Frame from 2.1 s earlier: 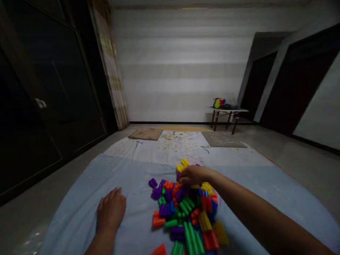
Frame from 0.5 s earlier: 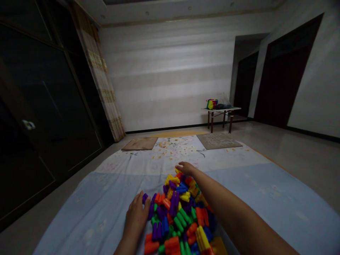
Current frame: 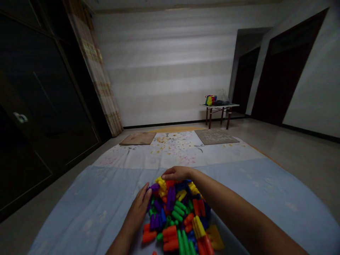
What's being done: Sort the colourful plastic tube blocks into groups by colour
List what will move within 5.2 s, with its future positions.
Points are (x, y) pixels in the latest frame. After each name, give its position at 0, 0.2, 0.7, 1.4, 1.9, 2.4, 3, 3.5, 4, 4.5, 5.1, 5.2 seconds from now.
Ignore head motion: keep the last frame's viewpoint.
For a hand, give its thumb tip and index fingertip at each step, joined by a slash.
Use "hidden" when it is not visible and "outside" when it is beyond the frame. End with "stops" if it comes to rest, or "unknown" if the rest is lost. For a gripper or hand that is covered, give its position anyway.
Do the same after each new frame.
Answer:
pile of colourful tube blocks: (177, 216) (179, 216) (177, 215) (173, 204) (171, 208) (166, 211) (169, 210) (162, 214) (165, 217) (165, 220) stops
left hand: (149, 190)/(149, 184) (151, 199)/(150, 190) outside/(169, 229) (173, 250)/(172, 218) (153, 200)/(149, 190) (135, 211)/(137, 204) (127, 213)/(132, 206) (128, 213)/(133, 206) (142, 215)/(143, 197) (141, 216)/(146, 211) (152, 216)/(151, 204) (151, 215)/(151, 203)
right hand: (164, 179)/(164, 180) (174, 171)/(172, 172) outside/(203, 205) outside/(180, 205) (195, 190)/(191, 176) (184, 198)/(180, 188) (183, 168)/(182, 169) (175, 168)/(171, 172) (170, 194)/(169, 182) (188, 203)/(184, 193) (191, 202)/(187, 193) (192, 202)/(188, 193)

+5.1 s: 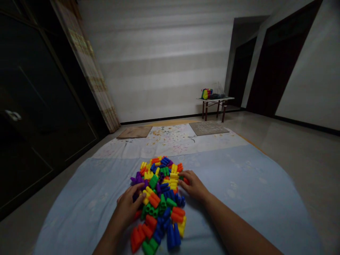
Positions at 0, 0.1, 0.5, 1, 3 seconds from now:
pile of colourful tube blocks: (158, 200) (158, 200) (158, 198) (155, 193) (155, 193)
left hand: (145, 193)/(145, 185) (145, 192)/(145, 184) (144, 177)/(143, 173) (124, 184)/(126, 181) (119, 188)/(121, 187)
right hand: (180, 182)/(177, 176) (181, 182)/(177, 176) (185, 177)/(182, 172) (180, 183)/(175, 174) (192, 156)/(191, 153)

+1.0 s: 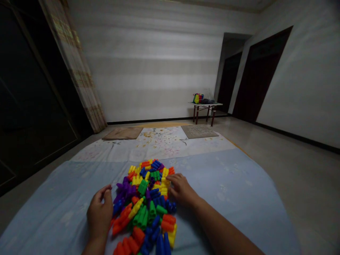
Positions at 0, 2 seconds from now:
left hand: (109, 191)/(111, 187) (103, 197)/(105, 195)
right hand: (171, 188)/(166, 179) (184, 160)/(183, 157)

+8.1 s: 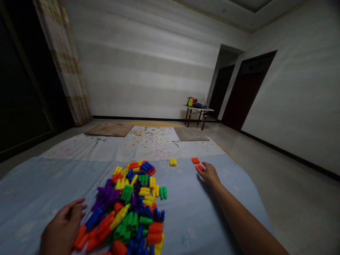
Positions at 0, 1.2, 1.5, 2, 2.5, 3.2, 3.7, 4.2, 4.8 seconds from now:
yellow tube block: (156, 191) (174, 186) (171, 189) (176, 179) (162, 206) stops
yellow tube block: hidden hidden hidden (156, 196) (157, 194) (181, 184) (175, 170) (172, 173) (172, 173)
left hand: (80, 205)/(83, 203) (80, 205)/(83, 201) (131, 199)/(131, 189) (159, 203)/(158, 194) (157, 197)/(158, 188) unknown
right hand: (199, 169)/(201, 163) (173, 185)/(172, 175) (173, 188)/(173, 179) (173, 186)/(177, 178) (170, 203)/(168, 185) (182, 191)/(184, 183) (174, 174)/(176, 169) (175, 164)/(176, 161) (174, 169)/(175, 166)

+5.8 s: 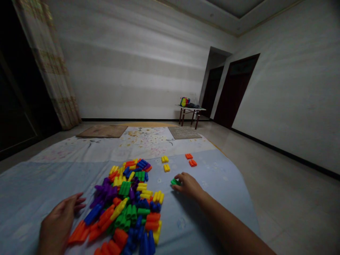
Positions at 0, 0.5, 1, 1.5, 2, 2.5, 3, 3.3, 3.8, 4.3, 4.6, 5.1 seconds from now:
green tube block: hidden hidden hidden hidden hidden hidden (146, 201) (175, 180) (181, 191) (176, 193) stops
blue tube block: hidden hidden hidden hidden hidden hidden hidden (158, 207) (158, 207) (158, 207) (158, 207) (175, 207)
left hand: (78, 198)/(82, 197) (84, 193)/(86, 189) (72, 190)/(75, 188) (71, 204)/(75, 203) (75, 205)/(81, 203) (88, 203)/(92, 202) stops
right hand: (174, 187)/(175, 181) (173, 184)/(174, 179) (175, 183)/(175, 181) (175, 183)/(173, 177) (173, 186)/(171, 181) (135, 223)/(129, 210) (149, 201)/(145, 194) (179, 182)/(175, 175) (186, 196)/(182, 184) (181, 199)/(176, 188) (166, 209)/(162, 198) (177, 204)/(173, 200)

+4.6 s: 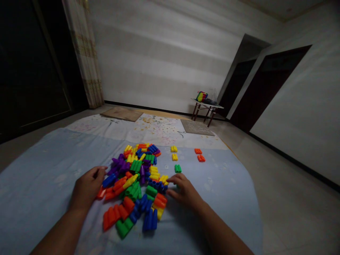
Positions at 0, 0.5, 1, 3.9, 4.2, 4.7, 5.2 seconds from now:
blue tube block: (162, 188) (177, 192) (180, 199) (205, 167) stops
blue tube block: hidden (153, 184) (153, 184) (153, 184) (153, 184) (153, 184) (163, 176)
right hand: (169, 191)/(167, 181) (180, 189)/(176, 185) (182, 204)/(179, 191) (205, 170)/(206, 164) (200, 167)/(199, 163) (158, 187)/(157, 185) (169, 178)/(168, 177)

